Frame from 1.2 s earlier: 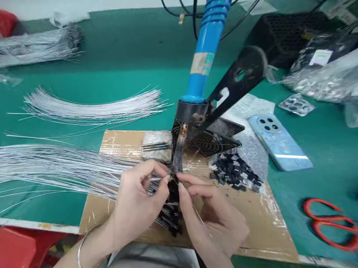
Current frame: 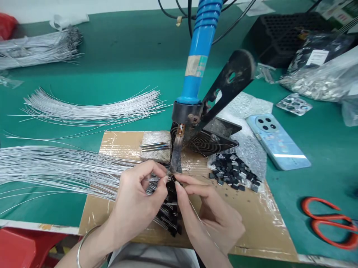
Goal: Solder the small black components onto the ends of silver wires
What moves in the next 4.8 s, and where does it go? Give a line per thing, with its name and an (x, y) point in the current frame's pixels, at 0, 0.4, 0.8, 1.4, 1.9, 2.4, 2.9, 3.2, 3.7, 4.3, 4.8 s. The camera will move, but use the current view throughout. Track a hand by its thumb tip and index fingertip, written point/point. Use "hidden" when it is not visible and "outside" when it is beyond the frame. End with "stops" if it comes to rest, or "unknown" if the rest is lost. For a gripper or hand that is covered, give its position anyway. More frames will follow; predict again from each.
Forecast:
thin solder wire: (200, 219) (199, 219) (199, 218) (199, 218) (201, 221) (242, 206) (270, 197) (264, 197) (265, 199) (234, 216) (202, 233)
pair of silver wires: (154, 179) (154, 180) (154, 179) (154, 179) (154, 182) (146, 179) hidden hidden hidden hidden hidden
pair of silver wires: hidden hidden hidden hidden hidden hidden hidden hidden (98, 119) (80, 169) (103, 186)
left hand: (163, 177)/(166, 186) (163, 178)/(166, 186) (163, 179)/(167, 187) (163, 177)/(166, 186) (162, 182)/(163, 188) (145, 179)/(152, 177) (109, 129)/(102, 129) (124, 128)/(122, 125) (123, 118)/(128, 118) (146, 201)/(139, 205) (155, 201)/(154, 213)

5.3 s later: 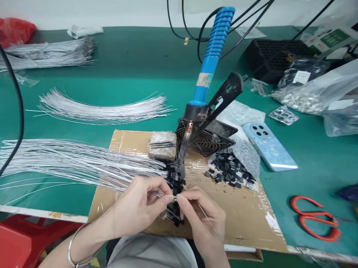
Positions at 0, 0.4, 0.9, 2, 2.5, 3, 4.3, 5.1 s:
thin solder wire: (206, 215) (211, 215) (210, 221) hidden (205, 207) (209, 206) (207, 206) (208, 208)
small black component: (176, 198) (177, 192) (176, 192) (176, 187) (175, 192) (176, 195) (175, 188) (177, 191)
left hand: (173, 196)/(168, 206) (172, 189)/(170, 199) (172, 188)/(169, 196) (170, 186)/(171, 194) (172, 188)/(168, 197) (172, 192)/(167, 202) (170, 183)/(168, 194) (169, 187)/(170, 199)
right hand: (181, 194)/(179, 206) (191, 193)/(181, 192) (180, 193)/(175, 194) (195, 188)/(181, 185) (179, 193)/(175, 191) (181, 194)/(176, 198) (182, 191)/(176, 189) (181, 193)/(177, 196)

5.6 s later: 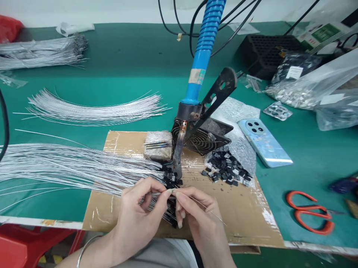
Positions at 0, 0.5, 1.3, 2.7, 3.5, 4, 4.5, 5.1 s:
thin solder wire: (206, 208) (206, 207) hidden (223, 204) (211, 202) (198, 192) (209, 205) (210, 201)
pair of silver wires: (154, 194) (155, 193) (151, 188) (153, 187) (155, 186) (155, 180) (156, 172) (157, 169)
small black component: (173, 193) (173, 192) (171, 185) (173, 184) (174, 184) (172, 179) (172, 171) (173, 170)
left hand: (163, 191)/(164, 202) (163, 190)/(166, 201) (166, 185)/(166, 191) (168, 185)/(171, 192) (170, 185)/(173, 193) (167, 178)/(169, 184) (168, 170)/(170, 176) (169, 168)/(170, 175)
right hand: (178, 193)/(173, 198) (179, 192)/(174, 197) (224, 184)/(208, 181) (187, 182)/(186, 182) (177, 181)/(175, 184) (203, 184)/(198, 193) (187, 184)/(191, 194) (189, 181)/(194, 192)

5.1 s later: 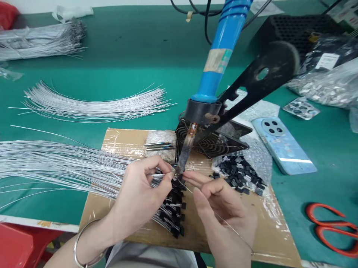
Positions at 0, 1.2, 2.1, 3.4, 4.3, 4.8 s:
thin solder wire: (218, 216) (216, 217) (216, 221) (214, 220) stops
right hand: (194, 190)/(199, 204) (192, 189)/(197, 204) (190, 189)/(194, 202) (187, 189)/(192, 203) stops

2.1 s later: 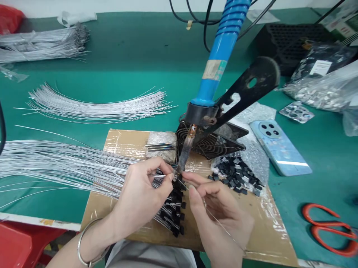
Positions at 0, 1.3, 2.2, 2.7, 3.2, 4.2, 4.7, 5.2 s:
right hand: (190, 189)/(194, 201) (187, 188)/(192, 201) (186, 187)/(190, 199) stops

